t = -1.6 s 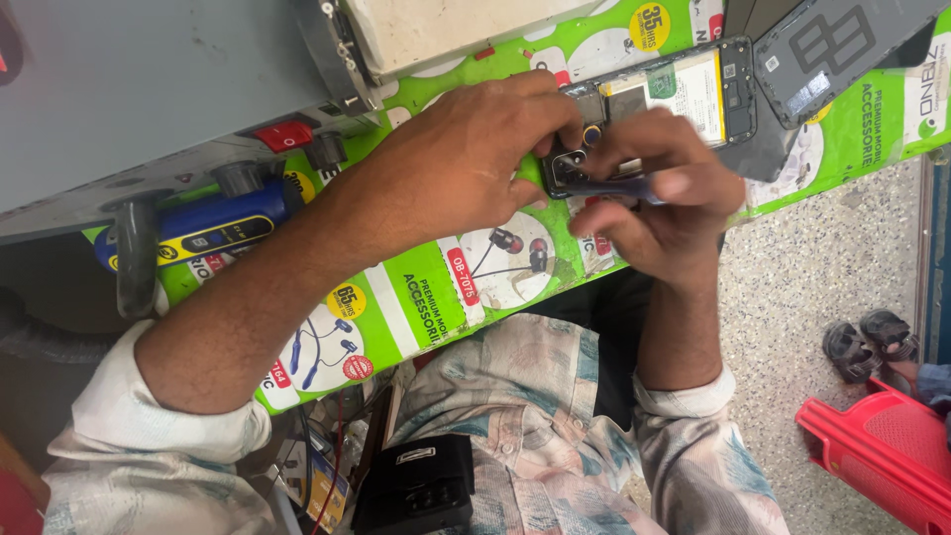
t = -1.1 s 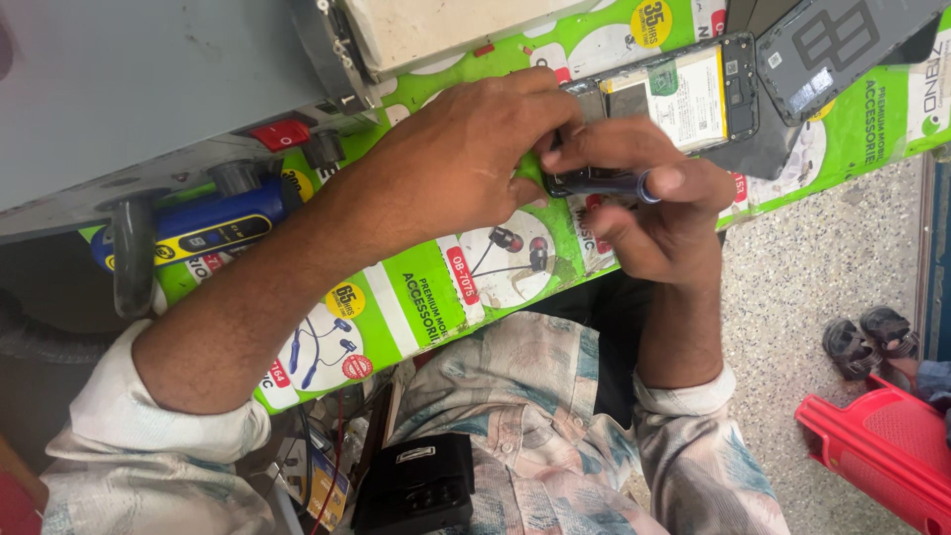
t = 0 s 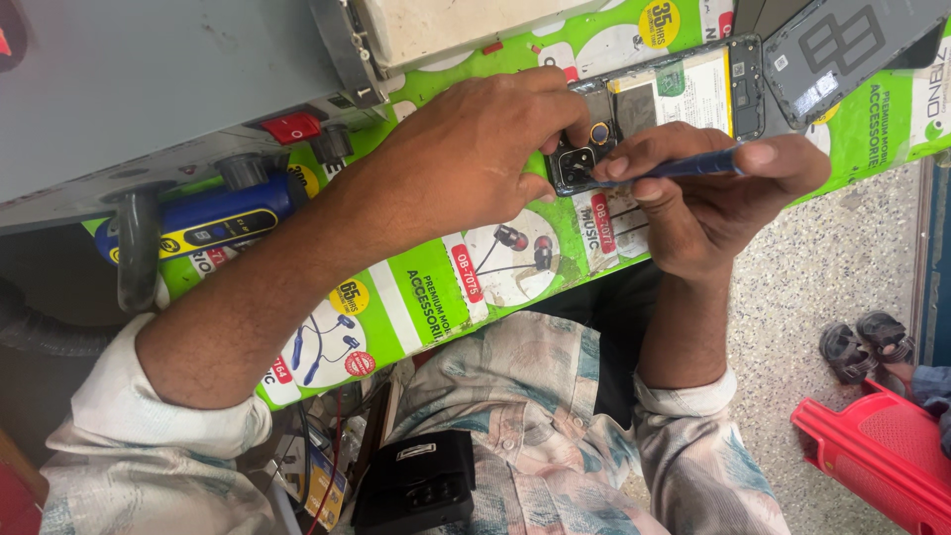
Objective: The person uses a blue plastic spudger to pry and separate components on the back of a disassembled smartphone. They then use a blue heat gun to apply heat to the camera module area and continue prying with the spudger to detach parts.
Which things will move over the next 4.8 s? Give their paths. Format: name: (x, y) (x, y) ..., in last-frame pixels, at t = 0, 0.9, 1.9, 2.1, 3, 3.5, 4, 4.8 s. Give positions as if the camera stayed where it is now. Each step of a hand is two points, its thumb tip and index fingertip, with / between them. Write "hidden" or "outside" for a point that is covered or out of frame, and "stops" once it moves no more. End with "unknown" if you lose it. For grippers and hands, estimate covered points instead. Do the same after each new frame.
disassembled smartphone: (654, 114) (660, 109) (679, 118) (679, 118) (668, 148) (688, 144) (615, 185) (588, 204)
thin blue spudger tool: (676, 168) (698, 156) (816, 107) (851, 108) (827, 111) (828, 118) (761, 166) (646, 192)
left hand: (547, 195)/(568, 142) (573, 193)/(555, 173) (487, 171)/(462, 132) (603, 201)/(630, 103) (567, 213)/(634, 37) (599, 164)/(632, 62) (612, 120)/(640, 86) (552, 128)/(613, 111)
right hand: (641, 174)/(735, 150) (680, 157)/(802, 139) (826, 108)/outside (863, 122)/outside (843, 116)/outside (849, 125)/outside (812, 169)/(882, 142) (645, 222)/(716, 261)

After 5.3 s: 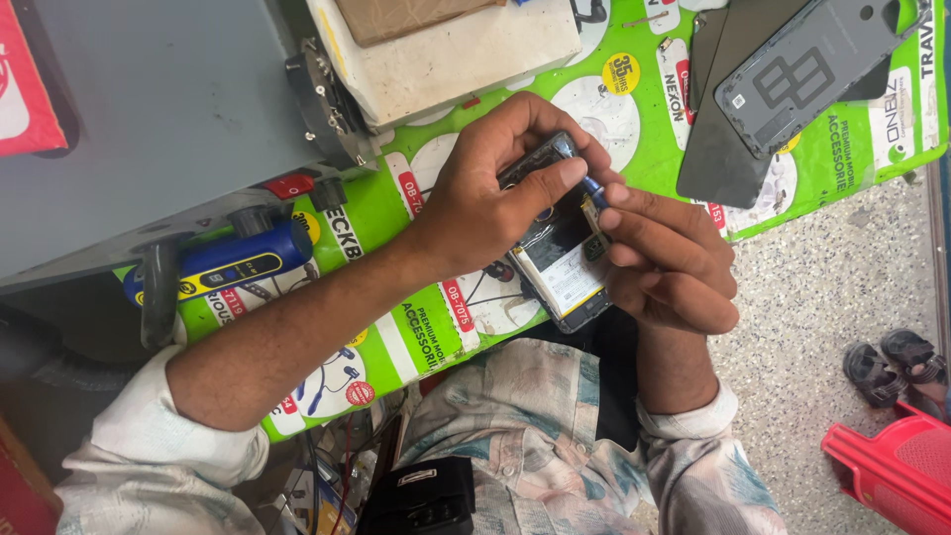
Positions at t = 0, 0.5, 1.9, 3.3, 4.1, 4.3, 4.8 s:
disassembled smartphone: (556, 235) (558, 235) (563, 240) (573, 238) stops
thin blue spudger tool: (606, 208) (609, 210) (632, 214) (649, 237) stops
left hand: (575, 170)/(580, 148) (581, 173)/(579, 150) (593, 183)/(583, 163) (594, 197)/(592, 179) (596, 196)/(592, 177) (590, 198)/(596, 182) (625, 205)/(599, 182)
right hand: (614, 236)/(660, 271) (619, 250)/(675, 278) (660, 251)/(704, 286) (681, 279)/(739, 292) (693, 289)/(737, 297) (684, 296)/(735, 300) (683, 287)/(748, 293)

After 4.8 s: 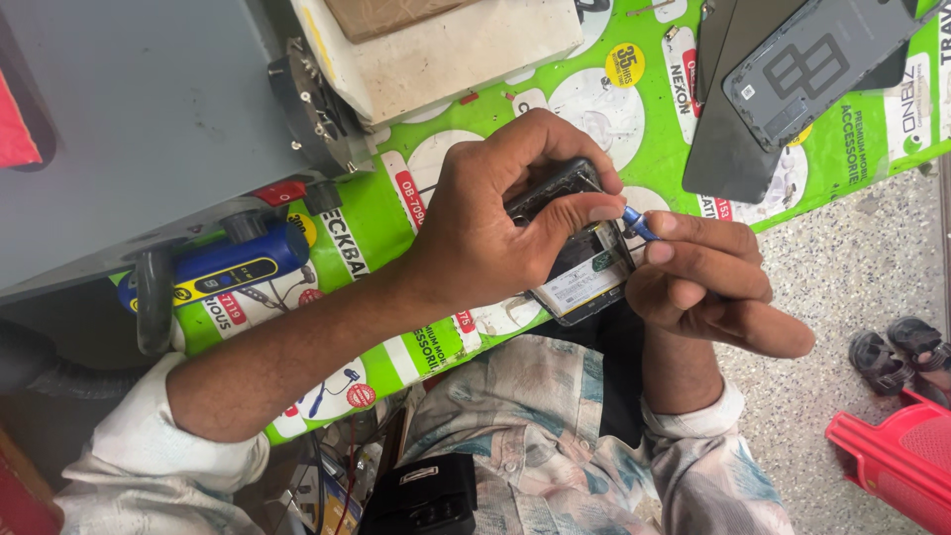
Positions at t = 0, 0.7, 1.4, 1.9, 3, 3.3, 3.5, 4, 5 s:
disassembled smartphone: (568, 248) (564, 246) (571, 250) (567, 248) (560, 240) (557, 244) (558, 252) (524, 251) (527, 259)
thin blue spudger tool: (651, 238) (649, 233) (647, 246) (653, 241) (713, 222) (774, 196) (749, 183) (617, 140) (613, 125)
left hand: (618, 208)/(591, 185) (607, 195)/(588, 175) (614, 213)/(596, 185) (616, 202)/(589, 183) (567, 185)/(580, 170) (562, 172)/(577, 164) (568, 173)/(576, 169) (550, 147)/(551, 139) (548, 162)/(550, 156)
right hand: (678, 289)/(745, 295) (675, 289)/(743, 287) (691, 312)/(748, 316) (691, 305)/(756, 303) (758, 268)/(809, 271) (824, 200)/(861, 188) (753, 175)/(769, 142) (597, 149)/(605, 111) (564, 181)/(567, 167)

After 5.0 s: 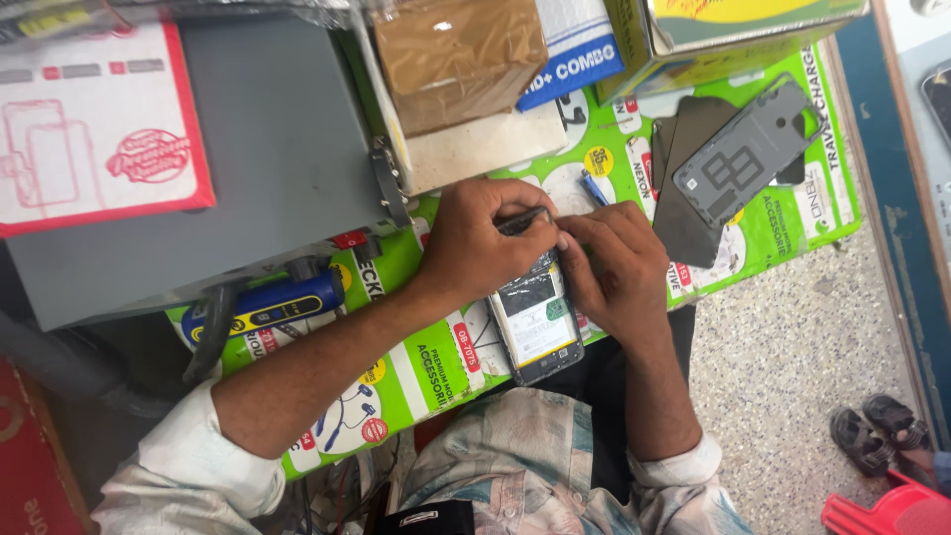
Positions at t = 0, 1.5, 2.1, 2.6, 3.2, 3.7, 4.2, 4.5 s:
disassembled smartphone: (532, 300) (558, 277) (536, 292) (545, 315) hidden hidden (512, 357) (521, 332)
thin blue spudger tool: (597, 193) hidden (602, 220) (597, 193) stops
blue and yellow cylindrical heat gun: (264, 309) (264, 309) (264, 309) (264, 309) (262, 326) (242, 346) (702, 283) (671, 233)
left hand: (547, 221)/(548, 217) (569, 209)/(557, 189) (550, 199)/(553, 210) (541, 245)/(549, 214) (584, 370)/(589, 334) (570, 361)/(578, 336) (551, 337)/(555, 275) (567, 328)/(522, 229)
right hand: (561, 236)/(563, 225) (517, 104)/outside (629, 239)/(641, 229) (588, 250)/(606, 221) (308, 377)/(301, 361) (285, 379)/(301, 384) (682, 345)/(640, 251) (705, 237)/(647, 194)

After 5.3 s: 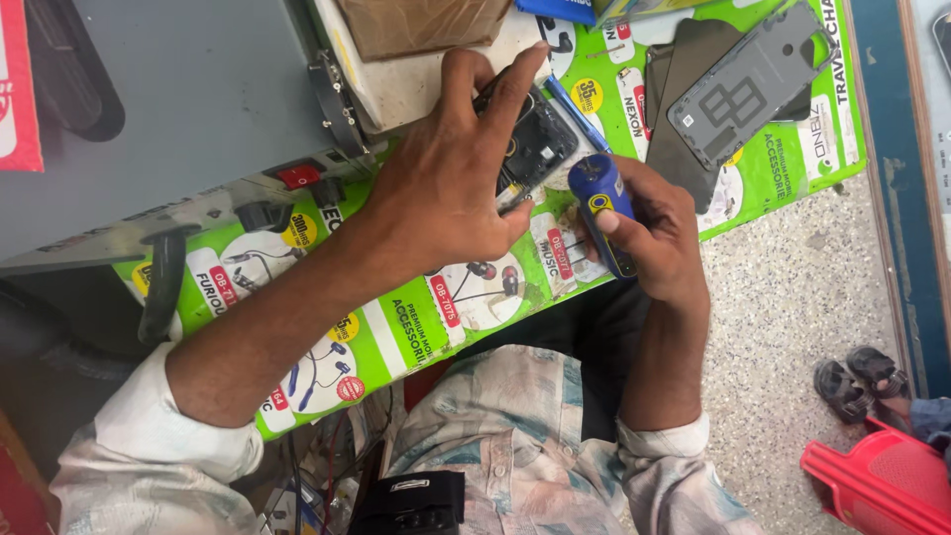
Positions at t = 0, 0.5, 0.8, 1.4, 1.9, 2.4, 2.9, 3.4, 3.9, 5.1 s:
left hand: (521, 210)/(536, 49) (526, 203)/(549, 50) (524, 208)/(557, 56) (512, 203)/(543, 54) (495, 177)/(550, 59) (507, 195)/(546, 68) (505, 190)/(544, 69) (507, 199)/(540, 72) (506, 201)/(535, 69) (501, 172)/(545, 74)
right hand: (605, 222)/(590, 172) (606, 223)/(589, 169) (593, 240)/(582, 181) (587, 224)/(585, 167) (590, 223)/(587, 166) (618, 222)/(591, 199) (597, 236)/(583, 181) (595, 231)/(582, 179) stops

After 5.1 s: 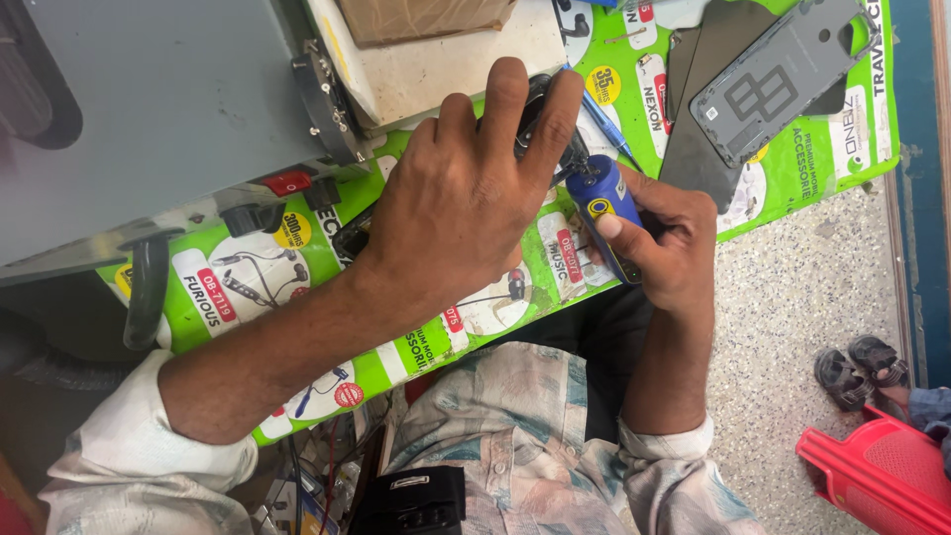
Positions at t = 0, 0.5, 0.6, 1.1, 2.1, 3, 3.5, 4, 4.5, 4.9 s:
left hand: (503, 169)/(553, 67) (507, 159)/(553, 73) (511, 161)/(555, 70) (502, 174)/(547, 67) (508, 171)/(563, 68) (510, 172)/(566, 70) (512, 182)/(555, 73) stops
right hand: (599, 227)/(594, 170) (601, 227)/(589, 176) (600, 227)/(589, 177) (602, 233)/(589, 181) (611, 238)/(593, 198) (608, 237)/(590, 197) (609, 233)/(589, 196) (612, 228)/(587, 195) (619, 223)/(590, 198) (621, 217)/(593, 205)

